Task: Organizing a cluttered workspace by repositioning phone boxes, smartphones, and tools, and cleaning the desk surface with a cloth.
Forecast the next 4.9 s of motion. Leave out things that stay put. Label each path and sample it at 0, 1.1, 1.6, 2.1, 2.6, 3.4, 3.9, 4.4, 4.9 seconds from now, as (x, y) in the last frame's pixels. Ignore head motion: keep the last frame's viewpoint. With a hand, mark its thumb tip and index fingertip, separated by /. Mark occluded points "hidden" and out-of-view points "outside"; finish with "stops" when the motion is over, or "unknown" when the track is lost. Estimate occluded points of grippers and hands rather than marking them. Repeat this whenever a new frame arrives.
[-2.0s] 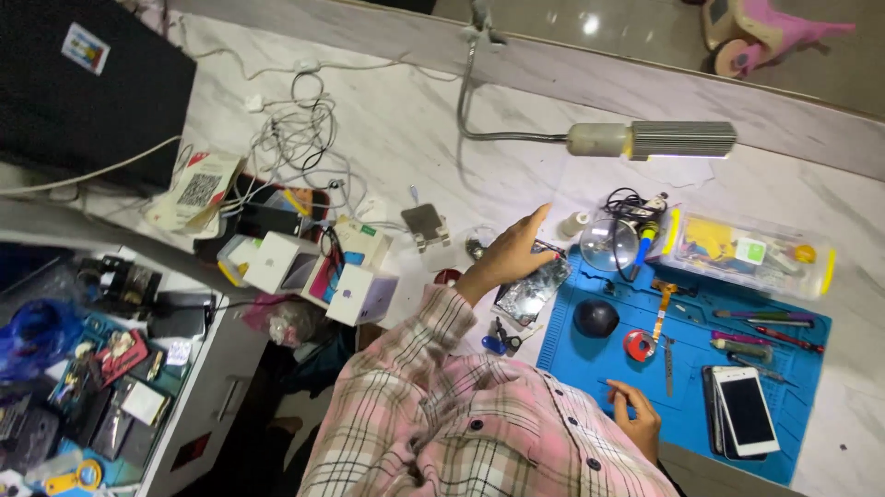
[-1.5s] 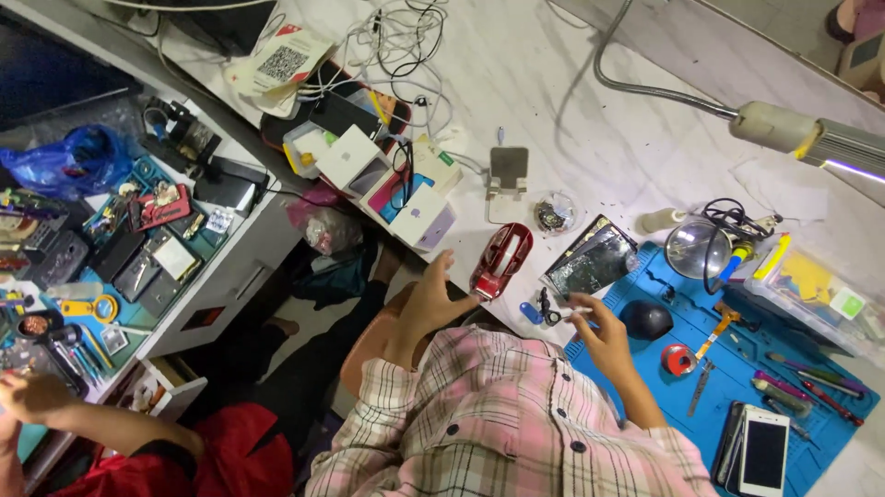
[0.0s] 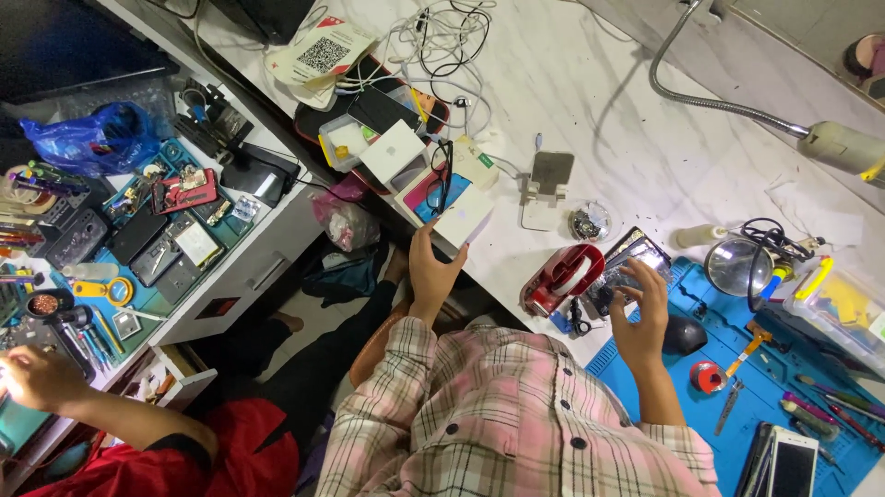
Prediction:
purple iPhone box: (465, 218) (524, 248) (510, 235) (441, 179) stops
black-framed glasses: (441, 177) (443, 169) (434, 202) (384, 262) (422, 255) (438, 259) (470, 254) (519, 271) (562, 283)
white folding phone stand: (548, 189) (548, 189) (548, 189) (548, 189) (539, 185) (529, 226) (517, 247) stops
left hand: (464, 245)/(436, 220) (451, 188)/(428, 164) (424, 213)/(422, 196) (379, 269)/(376, 253) (413, 259)/(415, 243) (431, 264)/(435, 248) (462, 262)/(470, 241) (499, 272)/(515, 258) (560, 302)/(573, 268)
right hand: (621, 295)/(633, 260) (548, 262)/(572, 225) (549, 227)/(559, 217) (473, 158)/(489, 163) (543, 161)/(545, 132) (548, 210)/(549, 201) (532, 241)/(540, 233) (572, 258)/(559, 245) (568, 299)/(572, 284)

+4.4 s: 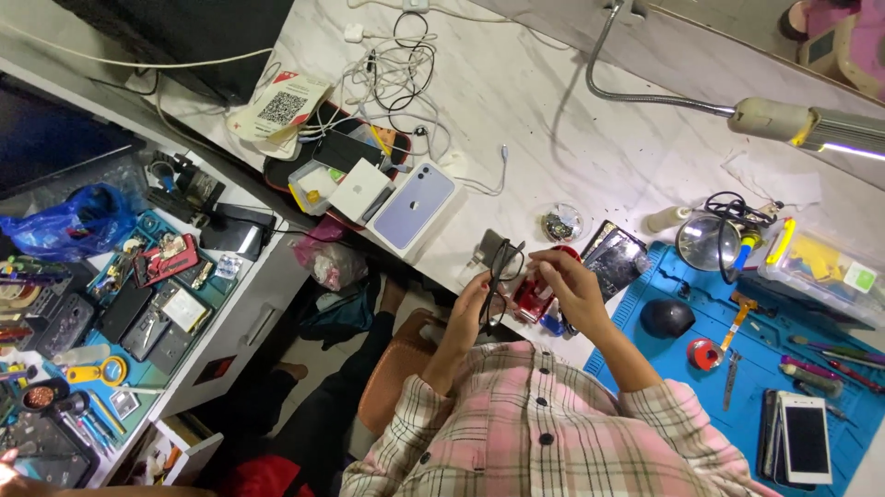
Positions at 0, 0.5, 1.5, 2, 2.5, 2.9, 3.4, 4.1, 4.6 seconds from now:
purple iPhone box: (415, 207) (415, 207) (415, 207) (415, 207) (415, 207) (415, 207) (419, 211) (430, 216) (452, 209)
black-framed glasses: (501, 283) (542, 288) (421, 226) (422, 206) (415, 210) stops
cream phone box with pink and blue print: hidden hidden hidden hidden hidden hidden (394, 190) (399, 190) (390, 215)
left hand: (480, 287)/(494, 271) (539, 308)/(546, 273) (400, 256)/(411, 237) (418, 240)/(417, 216) (551, 328)/(523, 291) (384, 275)/(366, 264) (377, 220)/(376, 236) (381, 199)/(377, 237) (406, 195)/(391, 219)
right hand: (544, 262)/(530, 252) (549, 302)/(550, 287) (576, 329)/(562, 305) (612, 350)/(597, 327) (613, 359)/(599, 342) (621, 302)/(613, 289) (434, 170)/(455, 166) (433, 168)/(461, 182) (463, 167)/(491, 173)

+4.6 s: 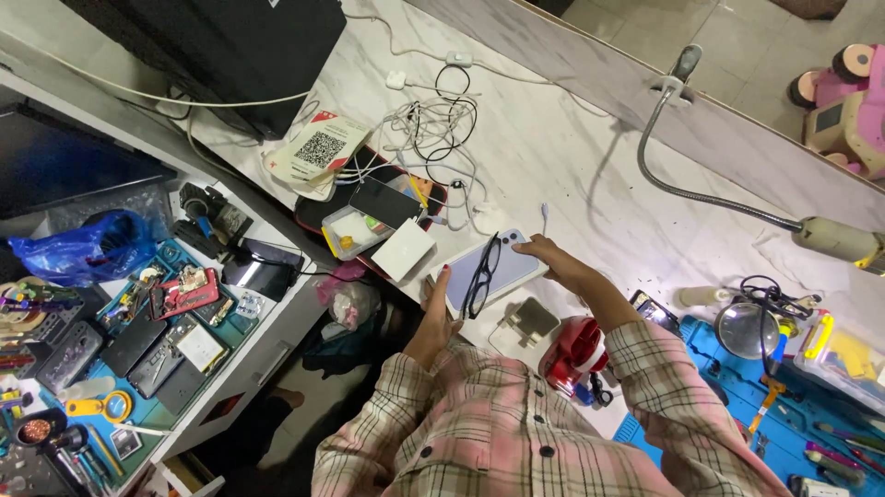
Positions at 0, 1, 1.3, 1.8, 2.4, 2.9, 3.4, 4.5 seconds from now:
purple iPhone box: (488, 273) (649, 314) (741, 428) outside outside outside outside hidden
cream phone box with pink and blue print: (433, 283) (583, 265) (705, 351) outside outside outside outside hidden
left hand: (446, 259)/(423, 274) (614, 281)/(598, 243) (754, 393)/(739, 339) outside/(881, 491) (797, 464)/(785, 415) outside outside (412, 307)/(349, 273)
right hand: (511, 242)/(529, 240) (704, 354)/(719, 316) (780, 488)/(806, 452) outside outside outside outside (508, 359)/(496, 331)

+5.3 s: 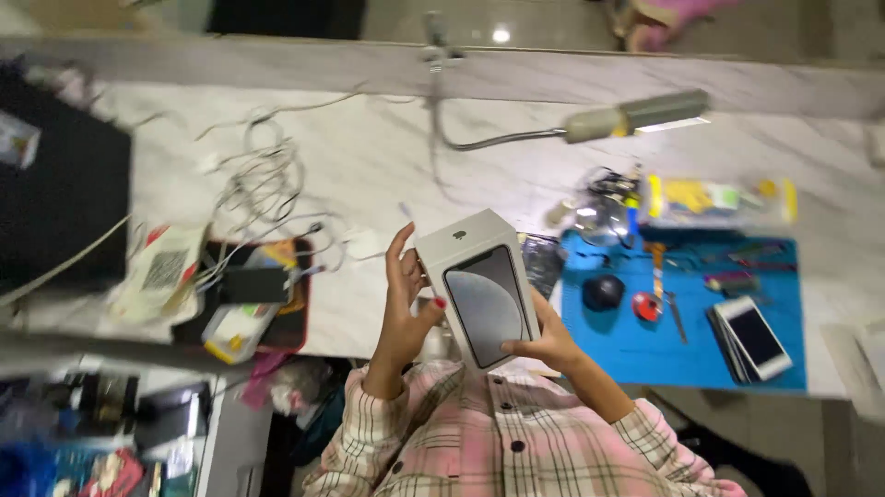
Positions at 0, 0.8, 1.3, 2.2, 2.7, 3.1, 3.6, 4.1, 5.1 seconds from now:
white iPhone box: (480, 291) outside outside outside stops
white folding phone stand: (435, 311) (435, 311) (435, 311) (435, 311) (435, 311) (441, 314) (440, 307) (437, 312) (619, 341)
red tape dispenser: (500, 302) (500, 302) (500, 302) (500, 302) (500, 302) (491, 309) (503, 310) (659, 366) (693, 358)
left hand: (447, 301)/(411, 226) (744, 375)/(741, 357) (733, 366)/(731, 354) (607, 292)/(595, 317) (421, 329)/(380, 285) (442, 334)/(430, 283) (447, 323)/(429, 279) (444, 314)/(444, 289) (617, 341)/(617, 318)
right hand: (496, 346)/(502, 279) outside outside (821, 399)/(775, 394) (507, 316)/(532, 279) (471, 321)/(509, 263) (494, 321)/(519, 263) (648, 365)/(721, 338) (678, 352)/(767, 345)

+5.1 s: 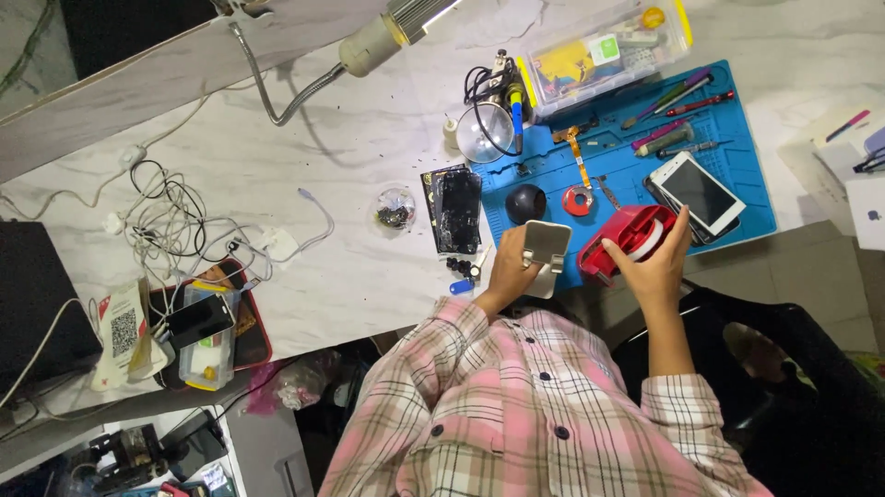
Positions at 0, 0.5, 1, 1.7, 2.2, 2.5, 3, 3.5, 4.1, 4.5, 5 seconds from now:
clear round dish of screws: (394, 210) (394, 210) (394, 210) (377, 240) (316, 296) stops
keys with blue fob: (465, 275) (465, 275) (465, 275) (465, 275) (466, 271) (470, 271) (489, 276) (604, 177) (603, 163) (594, 165) (594, 165)
stack of cracked phone screens: (454, 210) (454, 210) (454, 210) (454, 210) (454, 210) (454, 210) (452, 207) (452, 210) (455, 210) (454, 208) (474, 205)
left hand: (547, 254)/(539, 232) (558, 260)/(553, 225) (406, 237)/(367, 215) (388, 255)/(342, 219) (330, 305)/(278, 289) (357, 282)/(303, 260) (465, 254)/(447, 215) (433, 237)/(434, 220) (418, 247)/(411, 229) (448, 227)/(426, 214) (468, 214)/(454, 212)
right hand: (602, 246)/(686, 207) (620, 257)/(685, 221) (606, 250)/(663, 206) (483, 281)/(492, 239) (469, 267)/(470, 251) (459, 285)/(479, 265) (474, 287)/(483, 267) (600, 199)/(622, 174) (602, 163)/(614, 158) (583, 182)/(586, 171) (478, 239)/(501, 205)

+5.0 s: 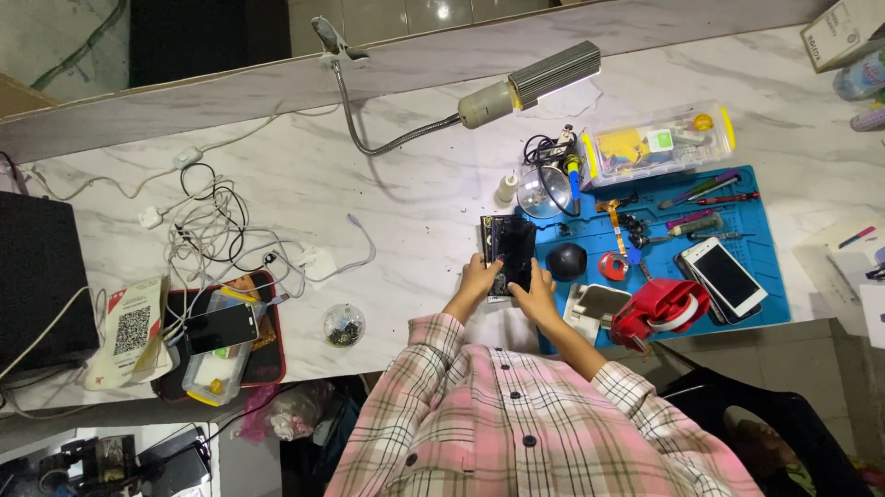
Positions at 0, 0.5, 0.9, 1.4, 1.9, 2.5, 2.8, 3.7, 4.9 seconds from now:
stack of cracked phone screens: (509, 254) (483, 271) (489, 279) (680, 165) (677, 129) (664, 133) stops
white cleaning cloth: (568, 101) (568, 101) (568, 101) (568, 101) (568, 101) (568, 101) (568, 101) (541, 82) (476, 224)
left hand: (502, 262)/(486, 258) (478, 293)/(469, 272) (441, 286)/(416, 260) (425, 281)/(402, 262) (419, 289)/(391, 273) (434, 258)/(425, 235) (502, 131)/(503, 119) (551, 118)/(567, 104) (471, 244)/(500, 222)
right hand: (508, 287)/(533, 258) (502, 284)/(501, 270) (504, 287)/(489, 273) (683, 185)/(694, 160) (685, 127)/(670, 100) (674, 139)/(679, 85) (684, 272)/(704, 249) (688, 316)/(698, 308) (683, 332)/(681, 319)

